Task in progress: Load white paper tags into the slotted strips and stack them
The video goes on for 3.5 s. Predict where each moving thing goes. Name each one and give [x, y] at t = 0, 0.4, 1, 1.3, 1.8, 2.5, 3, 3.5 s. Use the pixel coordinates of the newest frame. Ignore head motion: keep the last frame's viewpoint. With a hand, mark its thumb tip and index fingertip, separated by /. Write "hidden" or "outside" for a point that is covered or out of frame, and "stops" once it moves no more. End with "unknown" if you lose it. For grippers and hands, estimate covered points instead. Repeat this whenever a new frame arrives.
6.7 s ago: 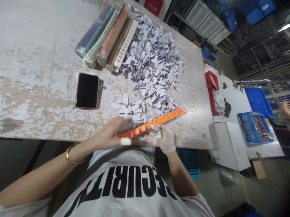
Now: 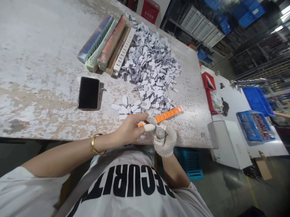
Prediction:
white paper tag: [155, 125] [154, 122] [151, 125] [151, 126] [149, 125] [152, 123] [152, 123] hidden
white paper tag: hidden hidden hidden hidden hidden [148, 103] [157, 108] [159, 117]
left hand: [156, 128]/[154, 128] [134, 129]/[133, 115] [123, 139]/[122, 138] [121, 139]/[122, 139] [120, 140]/[122, 137] [145, 110]/[146, 104] [158, 110]/[155, 108] [158, 118]/[146, 121]
right hand: [156, 131]/[156, 129] [157, 122]/[157, 128] [151, 124]/[154, 129] [151, 124]/[153, 129] [148, 124]/[151, 129] [163, 127]/[161, 129] [165, 122]/[165, 119] [165, 111]/[165, 118]

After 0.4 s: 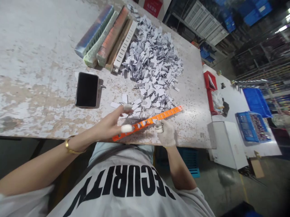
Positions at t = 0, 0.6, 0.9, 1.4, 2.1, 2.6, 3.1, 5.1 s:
white paper tag: [155, 122] [151, 124] [151, 125] [149, 124] [152, 122] [152, 122] hidden hidden
white paper tag: hidden hidden hidden hidden [149, 102] [158, 108] [160, 117] [168, 114]
left hand: [134, 130]/[134, 114] [122, 138]/[122, 137] [120, 138]/[121, 138] [119, 139]/[121, 137] [145, 108]/[146, 102] [160, 109]/[156, 108] [160, 118]/[147, 121] [171, 116]/[157, 115]
right hand: [158, 121]/[158, 127] [152, 123]/[154, 129] [152, 124]/[153, 128] [148, 123]/[151, 128] [164, 127]/[162, 128] [166, 122]/[166, 118] [166, 111]/[166, 118] [167, 119]/[164, 116]

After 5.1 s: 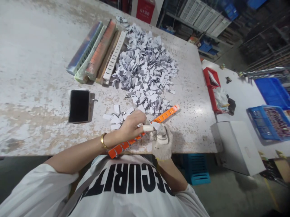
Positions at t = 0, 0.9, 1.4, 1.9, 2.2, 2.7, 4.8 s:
white paper tag: [156, 125] [152, 132] [152, 134] [150, 129] [150, 129] [151, 129] hidden
left hand: [154, 130]/[144, 128] [153, 132]/[148, 131] [152, 133]/[147, 132] [135, 147]/[135, 141] [135, 146]/[137, 137] [135, 147]/[138, 138] [146, 126]/[140, 134]
right hand: [157, 129]/[155, 126] [153, 134]/[150, 133] [155, 136]/[154, 138] [150, 128]/[154, 134] [151, 128]/[153, 133] [150, 128]/[153, 133] [154, 128]/[156, 126]

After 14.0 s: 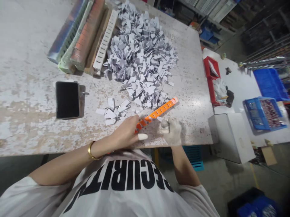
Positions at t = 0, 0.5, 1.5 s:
white paper tag: [160, 119] [156, 116] [155, 116]
left hand: [148, 136]/[144, 126] [137, 136]/[139, 130] [124, 107]/[125, 104]
right hand: [163, 122]/[162, 127] [156, 115]/[159, 120] [166, 121]/[165, 121]

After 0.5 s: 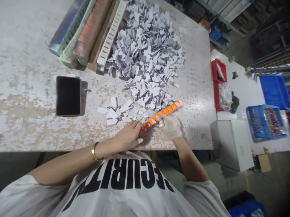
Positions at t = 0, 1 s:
left hand: [139, 138]/[142, 132] [127, 107]/[129, 103]
right hand: [160, 118]/[162, 123] [169, 124]/[168, 124]

